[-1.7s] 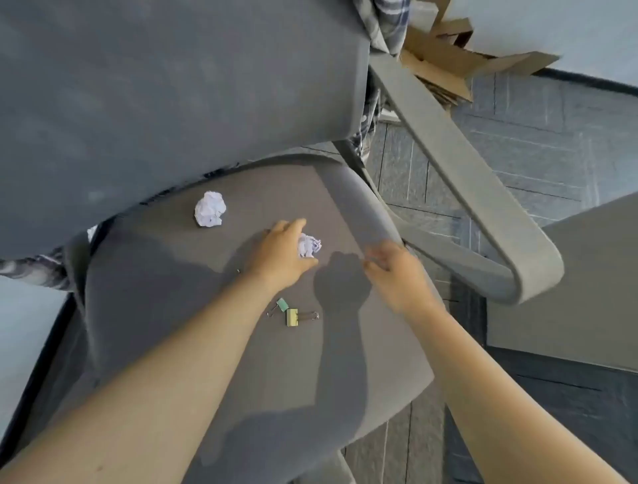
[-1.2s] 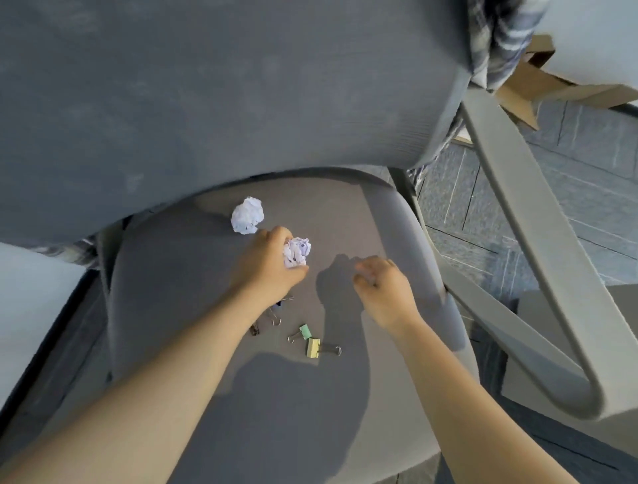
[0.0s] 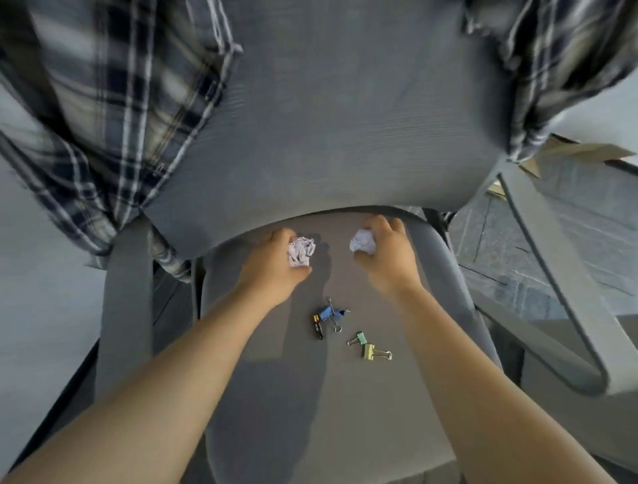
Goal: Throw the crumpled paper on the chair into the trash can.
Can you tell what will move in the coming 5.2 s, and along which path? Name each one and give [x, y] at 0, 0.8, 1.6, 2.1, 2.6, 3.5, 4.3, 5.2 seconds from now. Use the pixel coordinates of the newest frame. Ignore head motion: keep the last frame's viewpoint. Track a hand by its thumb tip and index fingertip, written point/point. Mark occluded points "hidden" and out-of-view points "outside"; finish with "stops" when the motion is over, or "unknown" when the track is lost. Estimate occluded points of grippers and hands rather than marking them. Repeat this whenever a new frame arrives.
crumpled paper ball: [301, 250] outside outside outside outside hidden hidden hidden
crumpled paper ball: [363, 242] outside hidden outside hidden hidden hidden hidden
left hand: [308, 263]/[296, 239] outside outside outside outside unknown
right hand: [361, 250]/[363, 224] outside unknown

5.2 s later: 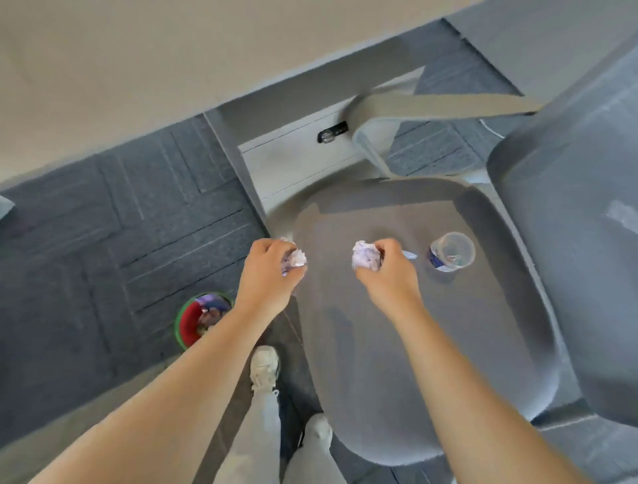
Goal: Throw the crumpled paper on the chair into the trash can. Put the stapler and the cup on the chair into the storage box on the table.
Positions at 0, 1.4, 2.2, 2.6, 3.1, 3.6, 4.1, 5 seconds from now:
small lavender stapler: [409, 254] [409, 254] [409, 254] [398, 249] [403, 134] outside outside outside
clear plastic cup of paper clips: [451, 252] [451, 252] [451, 252] [446, 249] [466, 163] outside outside outside
left hand: [302, 267]/[300, 266] [183, 304]/[190, 289] [397, 274]/[411, 247] [398, 253]/[394, 250] [413, 137]/[388, 150] outside outside outside
right hand: [361, 258]/[365, 253] [251, 296]/[263, 282] [454, 269]/[472, 257] [431, 251]/[469, 237] [452, 159]/[498, 128] outside outside outside

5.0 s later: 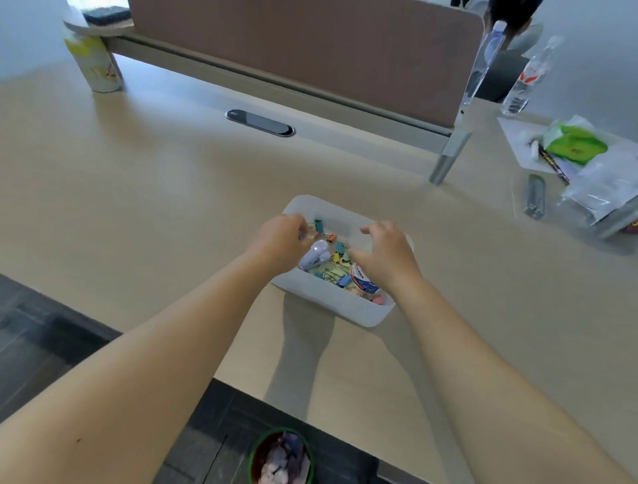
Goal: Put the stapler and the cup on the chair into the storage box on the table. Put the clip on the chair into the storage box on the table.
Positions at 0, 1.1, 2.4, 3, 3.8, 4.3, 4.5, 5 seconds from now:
clear plastic cup of paper clips: [367, 274] hidden hidden hidden hidden hidden hidden [310, 319]
black and gold battery: hidden hidden outside outside outside outside outside [201, 295]
bunch of colored binder clips: hidden hidden outside outside outside outside outside [277, 408]

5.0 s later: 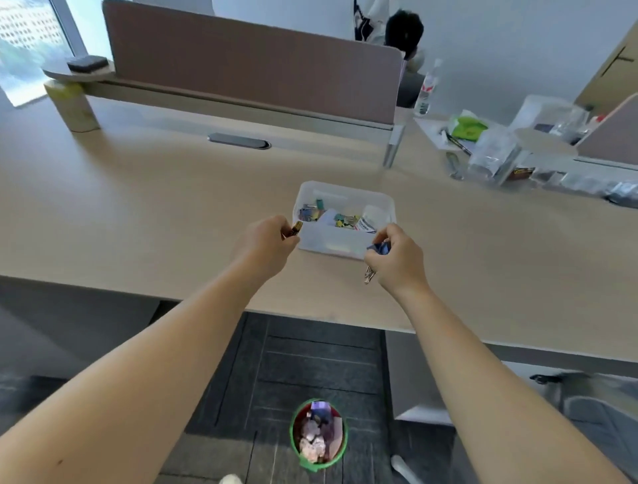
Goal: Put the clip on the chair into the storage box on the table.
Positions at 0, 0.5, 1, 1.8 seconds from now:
bunch of colored binder clips: [378, 251] [364, 194] hidden hidden
left hand: [293, 230]/[287, 234] [315, 197]/[308, 202] [313, 187]/[312, 188] outside
right hand: [371, 247]/[372, 242] [360, 201]/[361, 195] [335, 200]/[340, 193] [10, 342]/[10, 344]

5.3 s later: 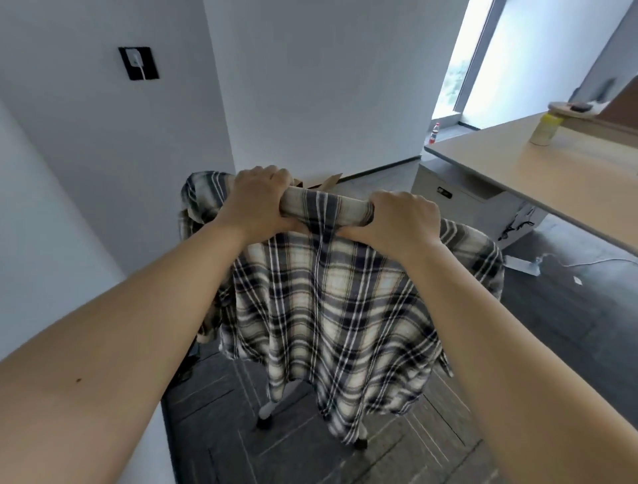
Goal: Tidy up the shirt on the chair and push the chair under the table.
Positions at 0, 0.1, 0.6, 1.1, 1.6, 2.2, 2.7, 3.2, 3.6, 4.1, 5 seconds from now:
gray office chair draped with plaid shirt: [329, 294] [333, 296] [348, 312] [417, 336] [472, 350] [542, 338] [558, 297] [565, 269] [572, 254] [577, 247] outside
left hand: [314, 223]/[289, 189] [321, 227]/[295, 193] [350, 260]/[319, 217] [448, 279]/[425, 231] [526, 274]/[509, 222] [618, 253]/[600, 206] outside/[624, 179] outside/[627, 155] [635, 167]/[631, 146] outside/[631, 141] outside
right hand: [331, 226]/[370, 213] [338, 229]/[380, 216] [376, 265]/[428, 253] [489, 292]/[567, 301] [572, 287]/outside outside outside outside outside outside outside

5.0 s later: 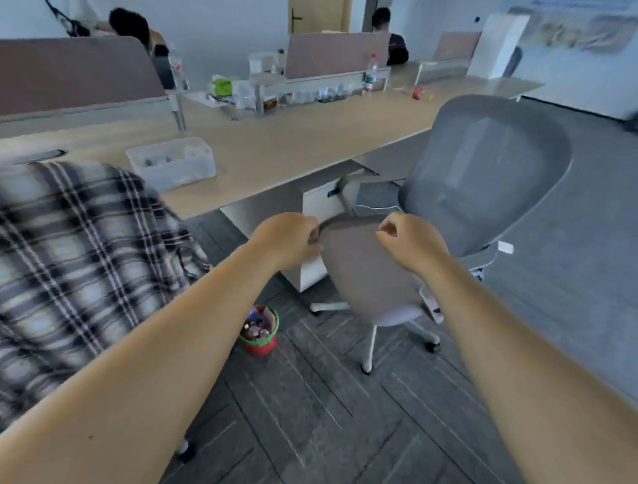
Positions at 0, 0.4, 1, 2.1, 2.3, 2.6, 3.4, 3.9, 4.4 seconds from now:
gray mesh office chair: [439, 225] [439, 225] [439, 225] [438, 213] [449, 221] [468, 227] [495, 251] [516, 242] [518, 227]
left hand: [321, 241]/[309, 238] [524, 235]/[507, 232] [560, 160]/[547, 160] [560, 142]/[544, 136] [586, 154]/[569, 148] [622, 165]/[607, 160] outside outside outside
right hand: [378, 227]/[378, 226] [576, 232]/[568, 234] [635, 170]/[625, 171] [576, 136]/[562, 138] [591, 147]/[574, 142] [618, 152]/[607, 131] outside outside outside

